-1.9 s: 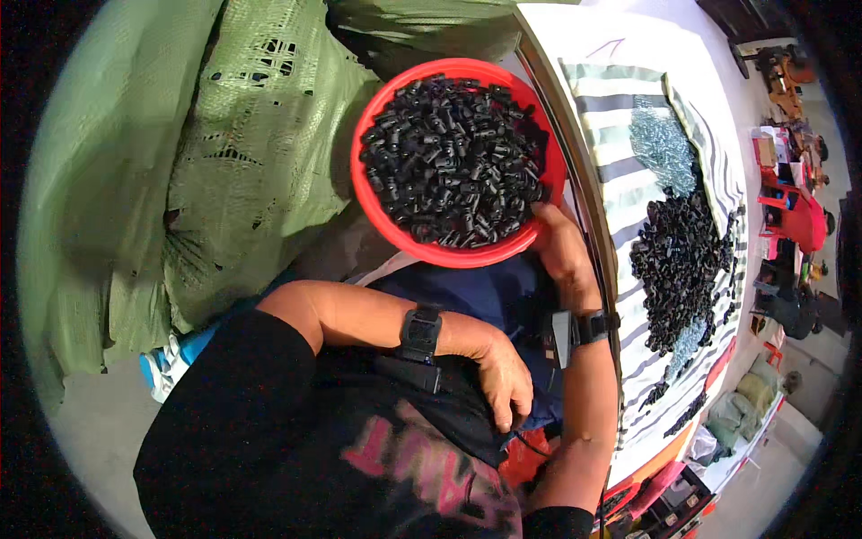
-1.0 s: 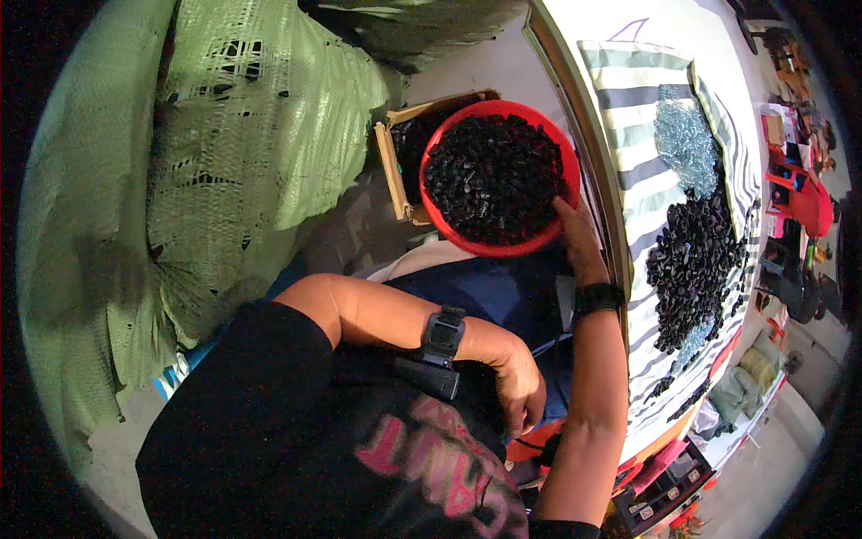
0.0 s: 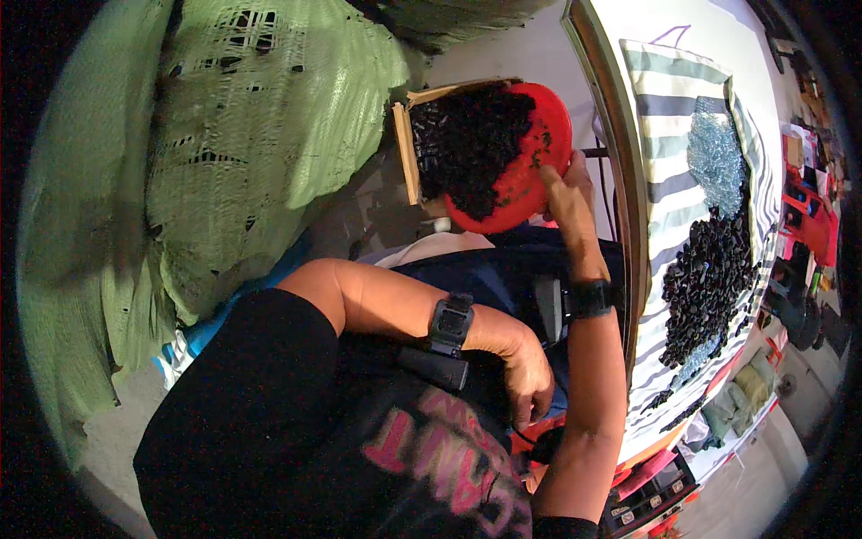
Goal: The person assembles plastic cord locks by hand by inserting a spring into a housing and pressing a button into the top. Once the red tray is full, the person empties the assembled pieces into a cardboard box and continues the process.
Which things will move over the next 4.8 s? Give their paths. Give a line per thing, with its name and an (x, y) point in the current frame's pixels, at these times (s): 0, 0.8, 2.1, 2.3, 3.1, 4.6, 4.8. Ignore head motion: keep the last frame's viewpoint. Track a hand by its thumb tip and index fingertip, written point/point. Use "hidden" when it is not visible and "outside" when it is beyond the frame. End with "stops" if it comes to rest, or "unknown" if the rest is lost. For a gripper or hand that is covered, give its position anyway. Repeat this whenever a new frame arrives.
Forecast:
round red plastic tray: (512, 162) (524, 149) (681, 441) (666, 429) (673, 398) (677, 407) (677, 407)
batch of assembled black cord locks: (474, 148) (456, 138) stops
left hand: (516, 437)/(520, 425) (505, 439)/(508, 427) (554, 380)/(558, 372) (569, 394)/(571, 386) (609, 424)/(601, 414) (648, 399)/(629, 394) (637, 398)/(624, 392)
right hand: (544, 166)/(558, 149) (554, 168)/(581, 114) (641, 484)/(644, 481) (631, 472)/(631, 468) (638, 446)/(644, 446) (645, 402)/(675, 405) (636, 399)/(658, 397)

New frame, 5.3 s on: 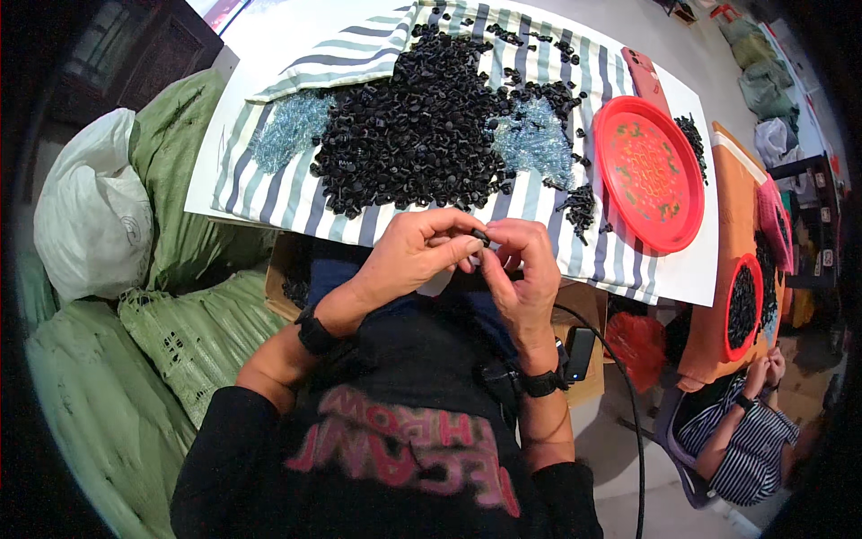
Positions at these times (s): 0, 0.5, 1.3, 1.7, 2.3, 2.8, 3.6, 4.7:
black cord lock housing: (480, 237) (487, 247) (504, 233) (496, 224) (501, 215) stops
left hand: (473, 244)/(483, 235) (479, 258)/(486, 238) (493, 241)/(500, 222) (491, 235)/(501, 214) (503, 225)/(511, 218) stops
right hand: (482, 249)/(493, 231) (481, 258)/(499, 245) (495, 244)/(514, 233) (495, 236)/(513, 225) (529, 189)/(534, 185) (538, 195)/(542, 189) (529, 184)/(532, 178) (540, 206)/(545, 195)

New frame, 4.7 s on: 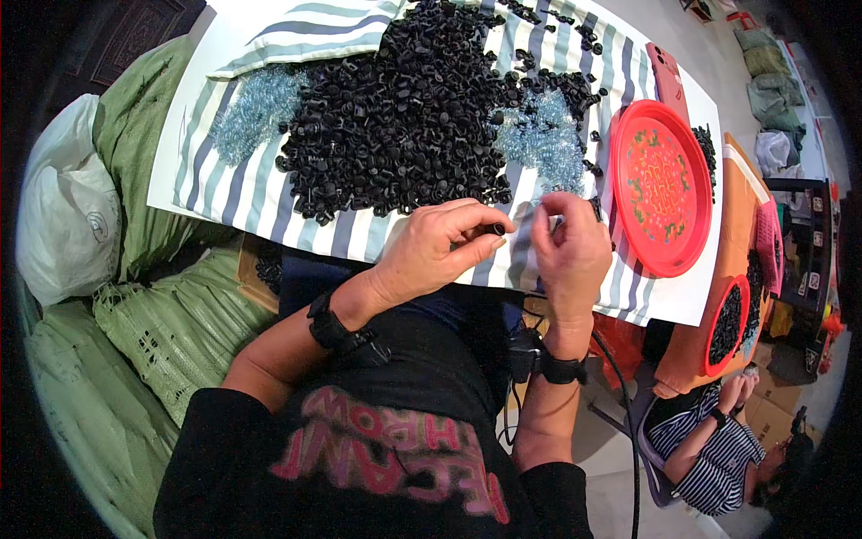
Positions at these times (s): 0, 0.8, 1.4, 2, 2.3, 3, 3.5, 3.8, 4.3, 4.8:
black cord lock housing: (494, 229) (493, 232) (494, 243) (481, 229) (471, 229) (440, 202) (452, 206) (460, 212) (464, 220) (469, 213)
small metal spring: hidden hidden hidden (509, 207) (486, 228) (453, 195) (465, 202) (473, 209) hidden hidden
black cord lock button: hidden hidden hidden hidden hidden hidden (502, 181) (504, 188) (471, 214) (473, 209)
left hand: (491, 238)/(504, 227) (490, 237)/(503, 226) (492, 245)/(504, 236) (484, 238)/(492, 224) (479, 234)/(489, 219) (454, 208)/(471, 196) (463, 215)/(475, 199) (473, 218)/(483, 206) (476, 227)/(484, 216) (479, 219)/(485, 213)
right hand: (540, 215)/(548, 205) (542, 205)/(552, 205) (525, 177)/(532, 171) (515, 208)/(520, 202) (490, 230)/(497, 223) (540, 205)/(544, 199) (511, 189)/(518, 179) (513, 195)/(519, 182) (489, 217)/(493, 203) (475, 233)/(490, 197)

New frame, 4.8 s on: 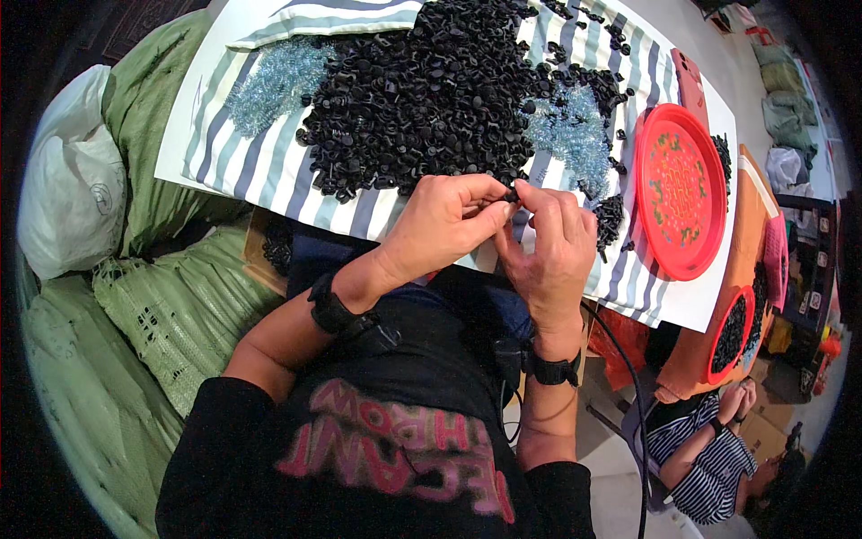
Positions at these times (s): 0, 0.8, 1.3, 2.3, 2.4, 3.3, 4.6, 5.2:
black cord lock housing: (509, 197) (512, 193) (511, 193) (695, 164) stops
black cord lock button: (513, 193) (515, 191) (513, 190) (695, 161) stops
left hand: (505, 208)/(510, 202) (505, 212)/(498, 218) (499, 205)/(489, 211) (502, 198)/(500, 221) (503, 198)/(500, 223) (503, 203)/(500, 223) (510, 224)/(481, 238) (512, 217)/(480, 236)
right hand: (499, 221)/(518, 186) (505, 216)/(520, 190) (488, 216)/(509, 189) (528, 203)/(537, 189) (530, 204)/(542, 187) (580, 201)/(582, 189) (494, 150)/(501, 133) (516, 164)/(522, 145)

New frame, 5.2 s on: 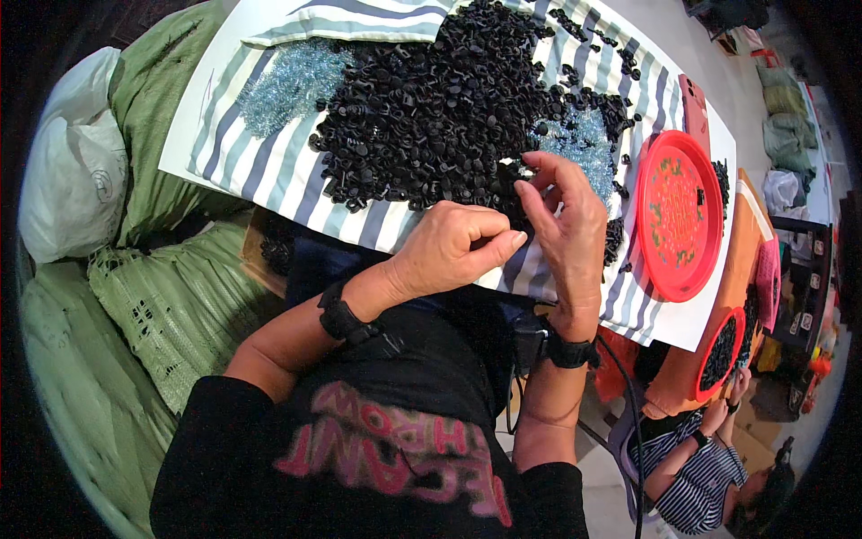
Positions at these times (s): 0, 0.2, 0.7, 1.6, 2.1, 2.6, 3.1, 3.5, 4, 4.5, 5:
left hand: (519, 237)/(487, 253) (519, 241)/(492, 251) (519, 243)/(500, 249) (519, 255)/(479, 259) (520, 255)/(494, 256) (521, 260)/(496, 261) (518, 253)/(488, 264) (468, 218)/(463, 228) (440, 129)/(458, 135) (313, 125)/(345, 144) (286, 128)/(303, 105)
right hand: (525, 184)/(534, 166) (506, 150)/(517, 127) (452, 126)/(457, 91) (561, 213)/(559, 196) (512, 163)/(519, 148) (482, 162)/(487, 144) (542, 223)/(552, 200) (525, 230)/(539, 205) (526, 229)/(536, 213) (495, 219)/(499, 204) (472, 200)/(476, 190)

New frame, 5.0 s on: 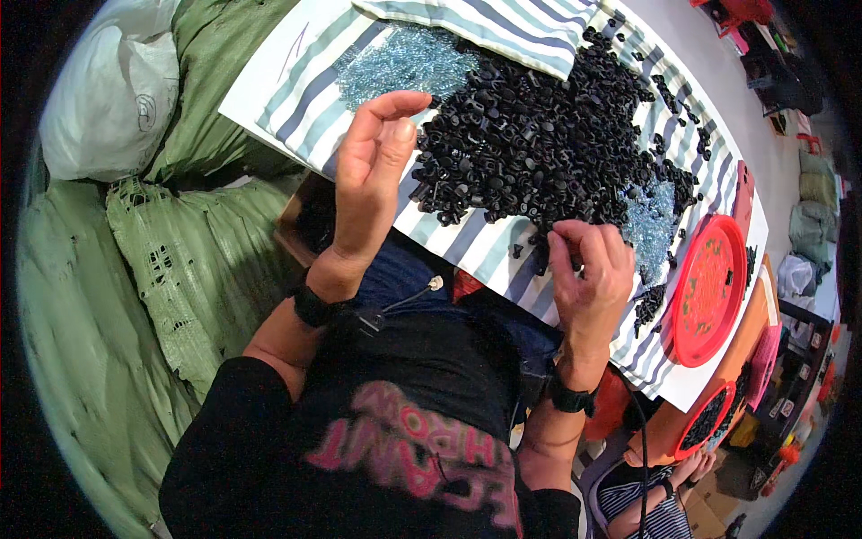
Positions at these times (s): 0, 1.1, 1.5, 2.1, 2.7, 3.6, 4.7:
black cord lock housing: hidden hidden (550, 214) (564, 317) (566, 296) (570, 271) (571, 285)
right hand: (553, 240)/(561, 233) (498, 143)/(504, 126) (545, 223)/(555, 207) (565, 326)/(580, 309) (613, 279)/(623, 272) (606, 283)/(616, 279) (621, 273)/(631, 272)

